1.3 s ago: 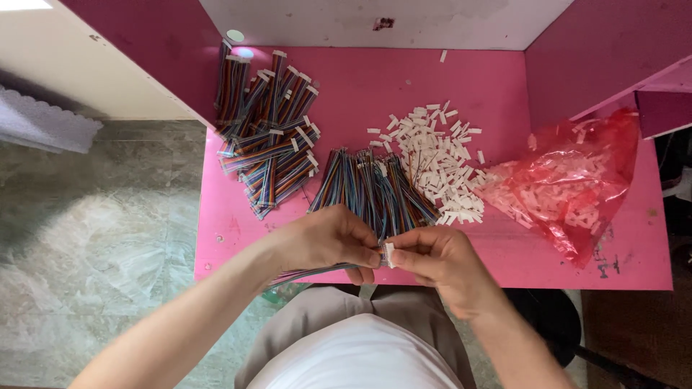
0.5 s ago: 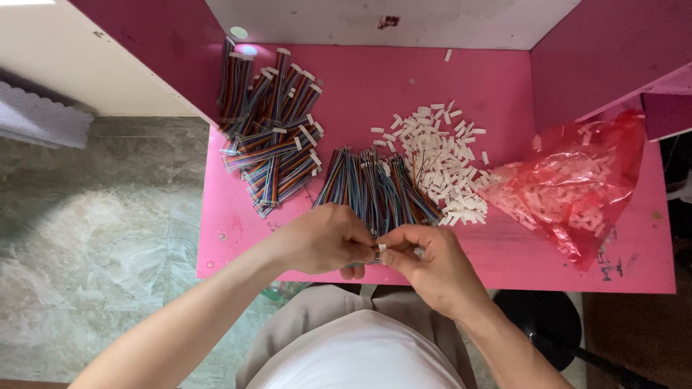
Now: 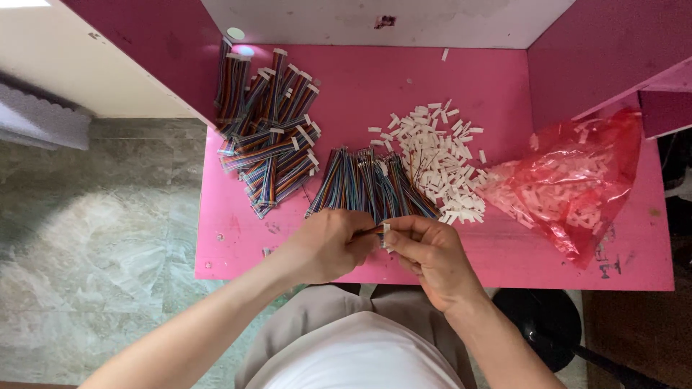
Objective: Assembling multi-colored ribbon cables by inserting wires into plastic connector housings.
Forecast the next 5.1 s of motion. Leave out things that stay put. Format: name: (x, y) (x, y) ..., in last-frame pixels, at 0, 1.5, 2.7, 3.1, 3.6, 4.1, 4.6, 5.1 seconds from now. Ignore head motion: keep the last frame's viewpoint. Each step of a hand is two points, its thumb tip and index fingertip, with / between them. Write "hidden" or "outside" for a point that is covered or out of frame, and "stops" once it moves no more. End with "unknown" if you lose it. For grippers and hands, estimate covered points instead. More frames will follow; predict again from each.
multi-colored ribbon cable: (368, 232) hidden (354, 267) (352, 262) (356, 263) stops
white plastic connector housing: (386, 233) hidden hidden hidden hidden hidden (387, 217) hidden
left hand: (370, 243)/(358, 256) (358, 266)/(348, 264) (388, 234)/(388, 241) (382, 233)/(386, 240) (381, 238)/(383, 247) (382, 241)/(388, 247) (382, 236)/(387, 238) (380, 240)/(387, 249)
right hand: (388, 238)/(384, 227) (356, 242)/(351, 247) (390, 203)/(380, 215) (393, 210)/(381, 215) (401, 209)/(384, 214) (402, 214)/(386, 219) (409, 209)/(378, 214) (387, 220)/(380, 208)

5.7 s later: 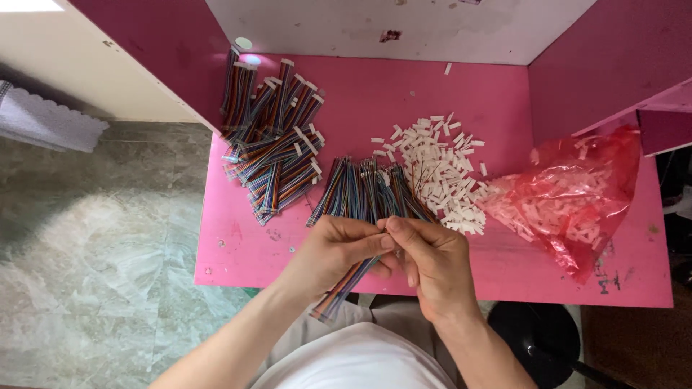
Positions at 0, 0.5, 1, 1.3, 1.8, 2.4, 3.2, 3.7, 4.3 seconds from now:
multi-colored ribbon cable: (350, 279) (332, 270) (341, 285) (334, 281) (327, 275) stops
white plastic connector housing: hidden (374, 232) (394, 257) (393, 260) (396, 263) (398, 262) (397, 261) (395, 259) (399, 254)
left hand: (385, 243)/(394, 251) (364, 242)/(374, 254) (382, 268)/(388, 280) (378, 271)/(384, 278) (376, 276)/(378, 283) (377, 272)/(380, 279) (376, 271)/(379, 278) (374, 273)/(376, 278) (377, 266)/(376, 273)
right hand: (396, 227)/(385, 227) (404, 255)/(394, 215) (396, 251)/(383, 243) (400, 256)/(383, 254) (411, 262)/(392, 248) (414, 264)/(396, 247) (411, 264)/(395, 247) (409, 262)/(390, 245) (411, 253)/(395, 233)

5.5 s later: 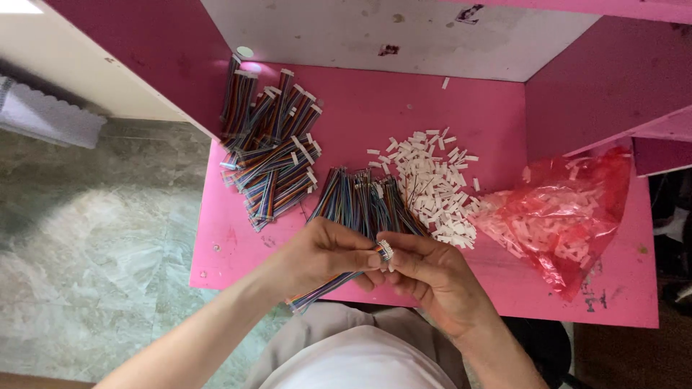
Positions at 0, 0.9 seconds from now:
white plastic connector housing: (386, 251) (411, 262)
left hand: (376, 262)/(387, 267) (394, 277)/(396, 283)
right hand: (399, 262)/(385, 240) (428, 265)/(405, 247)

